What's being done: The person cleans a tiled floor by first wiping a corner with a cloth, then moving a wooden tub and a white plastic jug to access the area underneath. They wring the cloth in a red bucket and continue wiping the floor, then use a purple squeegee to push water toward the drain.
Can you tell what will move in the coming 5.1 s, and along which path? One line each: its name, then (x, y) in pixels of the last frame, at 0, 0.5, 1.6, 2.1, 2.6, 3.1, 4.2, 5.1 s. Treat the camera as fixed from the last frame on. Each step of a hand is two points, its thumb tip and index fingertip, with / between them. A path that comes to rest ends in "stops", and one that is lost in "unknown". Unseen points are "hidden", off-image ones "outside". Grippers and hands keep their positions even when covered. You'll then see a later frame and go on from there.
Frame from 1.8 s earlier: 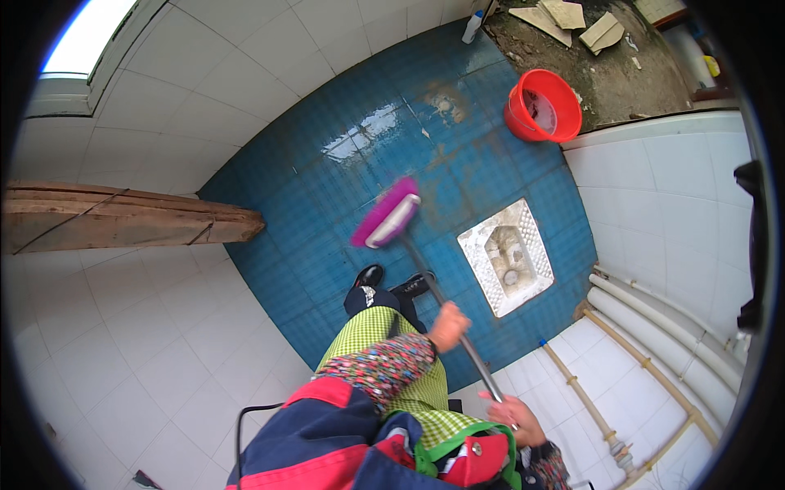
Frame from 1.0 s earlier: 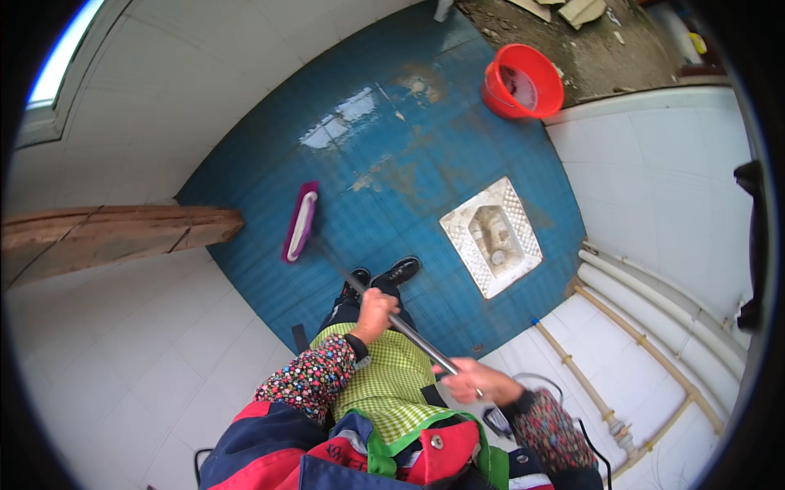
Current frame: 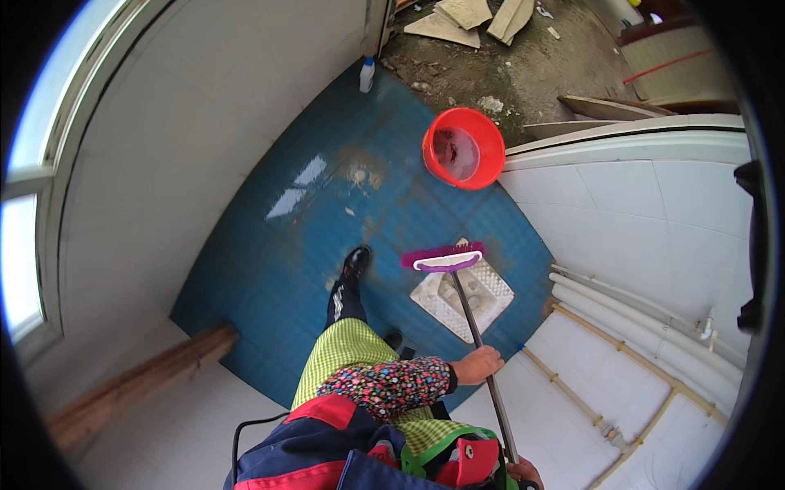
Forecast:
purple broom with metal handle: (473, 328) (479, 315) (461, 284) (463, 220) (390, 110) (421, 147) (413, 202) (452, 279)
red plastic bucket: (462, 149) (462, 149) (444, 155) (337, 182) (320, 195) (318, 200) (324, 184) (324, 184)
left hand: (489, 371)/(491, 366) (434, 283)/(428, 282) (404, 166)/(403, 166) (293, 197)/(293, 195) (280, 218)/(280, 214) (277, 223)/(271, 219) (417, 242)/(417, 242) (446, 316)/(444, 315)
right hand: (508, 463)/(502, 449) (497, 444)/(490, 436) (467, 348)/(475, 341) (490, 289)/(494, 276) (423, 147)/(420, 133) (451, 194)/(452, 182) (441, 333)/(432, 332) (441, 444)/(433, 437)

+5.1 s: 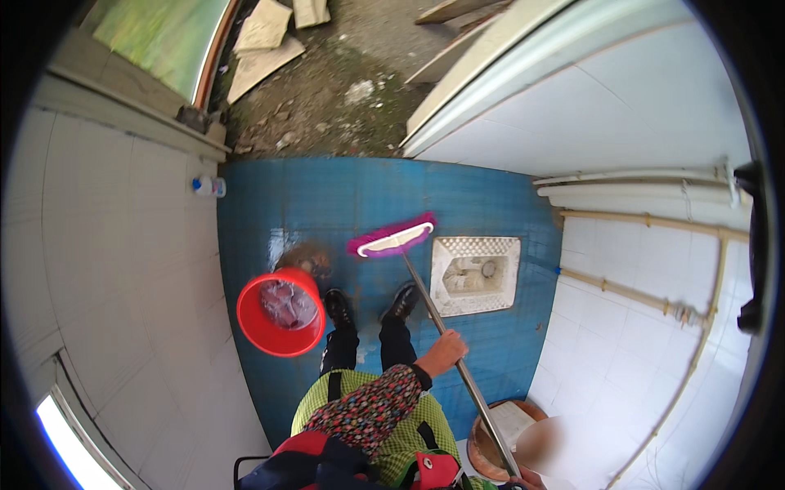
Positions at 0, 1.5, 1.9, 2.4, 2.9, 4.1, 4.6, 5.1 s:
purple broom with metal handle: (439, 323) (467, 311) (475, 362) (445, 326) (460, 327) (479, 349) (501, 354) (498, 296)
left hand: (458, 353)/(456, 354) (484, 355)/(484, 356) (496, 414)/(495, 415) (474, 368)/(473, 369) (496, 380)/(494, 383) (520, 405)/(521, 405) (526, 391)/(525, 393) (536, 344)/(545, 341)
right hand: (507, 472)/(500, 465) (514, 425)/(503, 417) (516, 474)/(509, 474) (511, 438)/(503, 431) (543, 455)/(543, 434) (556, 466)/(548, 453) (558, 456)/(552, 438) (603, 416)/(594, 415)

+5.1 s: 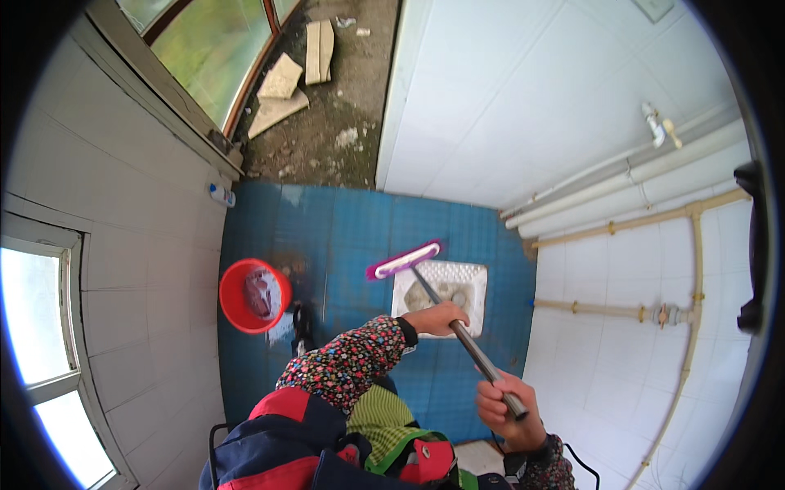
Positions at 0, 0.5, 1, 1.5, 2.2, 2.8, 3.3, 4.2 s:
purple broom with metal handle: (434, 296) (399, 178) (386, 160) (286, 146) stops
maroon and grey cloth: (259, 294) (259, 294) (259, 294) (259, 294) (268, 302) (183, 264) (179, 188) (260, 189)
left hand: (456, 329)/(466, 327) (439, 213)/(441, 198) (306, 322)/(303, 318) (269, 334)/(263, 323) (269, 319)/(273, 318) (165, 277)/(176, 262) (169, 179)/(186, 163) (241, 160)/(275, 154)
right hand: (501, 378)/(489, 378) (421, 162)/(423, 171) (448, 91)/(448, 98) (336, 323)/(337, 321) (302, 357)/(302, 358) (221, 292)/(230, 280) (286, 303)/(290, 298) (321, 193)/(302, 180)

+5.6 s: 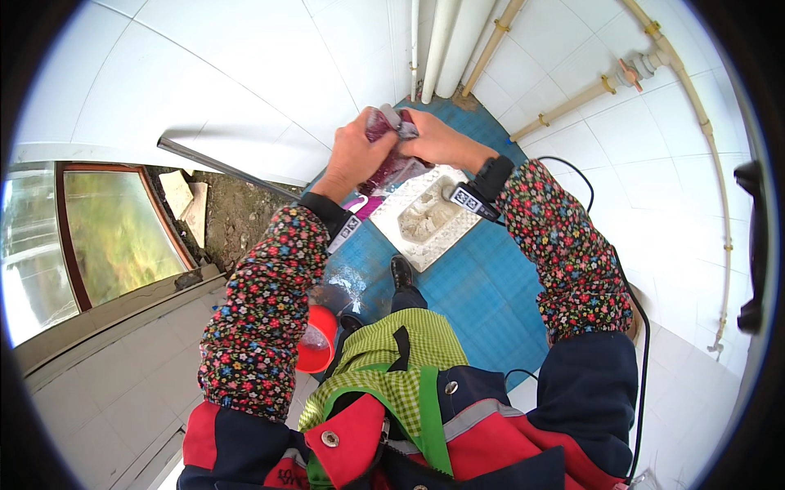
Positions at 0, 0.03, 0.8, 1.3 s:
maroon and grey cloth: (390, 147) (392, 149) (451, 86) (455, 83)
left hand: (393, 134)/(382, 121) (397, 135)/(386, 122) (459, 78)/(444, 57) (462, 94)/(448, 68)
right hand: (398, 150)/(387, 130) (401, 152)/(390, 131) (458, 85)/(454, 61) (473, 87)/(458, 61)

